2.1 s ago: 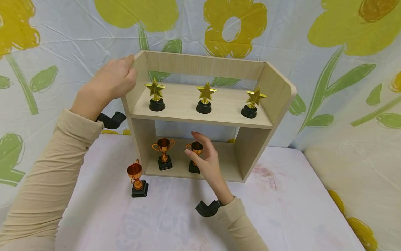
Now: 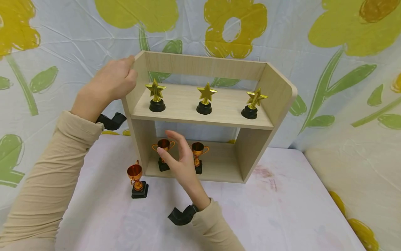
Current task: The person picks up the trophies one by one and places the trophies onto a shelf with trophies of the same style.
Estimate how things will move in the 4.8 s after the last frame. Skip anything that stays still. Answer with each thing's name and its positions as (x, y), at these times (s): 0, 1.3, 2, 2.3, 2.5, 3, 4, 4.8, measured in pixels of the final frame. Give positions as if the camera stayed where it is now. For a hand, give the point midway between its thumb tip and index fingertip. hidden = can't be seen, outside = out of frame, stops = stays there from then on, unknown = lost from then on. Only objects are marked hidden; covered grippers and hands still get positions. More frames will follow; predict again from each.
right hand: (169, 141) (148, 154) (142, 163) (140, 166) (139, 168) stops

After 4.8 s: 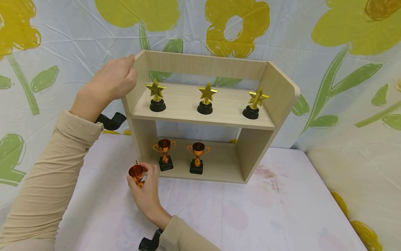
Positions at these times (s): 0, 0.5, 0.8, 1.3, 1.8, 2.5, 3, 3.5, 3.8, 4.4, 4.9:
copper cup trophy with black base: (138, 180) (139, 180) (139, 180) (142, 178) (140, 180) (139, 182) (141, 183) (143, 185) (144, 185) (149, 184) (154, 184)
right hand: (139, 170) (140, 170) (140, 170) (142, 168) (139, 169) (139, 172) (140, 175) (144, 173) (145, 172) (150, 172) (156, 171)

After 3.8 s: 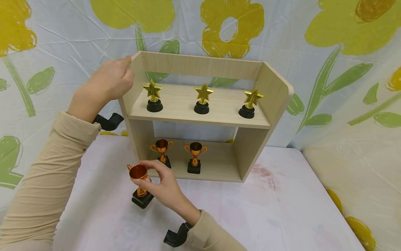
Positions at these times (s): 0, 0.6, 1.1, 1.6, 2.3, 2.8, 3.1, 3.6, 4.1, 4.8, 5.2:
copper cup trophy with black base: (141, 185) (146, 184) (151, 183) (157, 183) (166, 182) (171, 182) (175, 181) (181, 182) (188, 180) (198, 179) (203, 178)
right hand: (142, 172) (147, 171) (153, 170) (158, 171) (168, 171) (175, 171) (178, 171) (185, 171) (192, 170) (203, 169) (210, 167)

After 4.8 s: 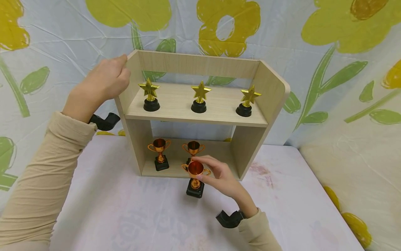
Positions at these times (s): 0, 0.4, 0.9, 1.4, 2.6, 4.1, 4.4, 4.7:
copper cup trophy with black base: (195, 178) (201, 177) (208, 174) (214, 170) (222, 164) stops
right hand: (201, 168) (208, 166) (215, 164) (221, 160) (233, 153) (234, 152) (232, 152) (231, 151)

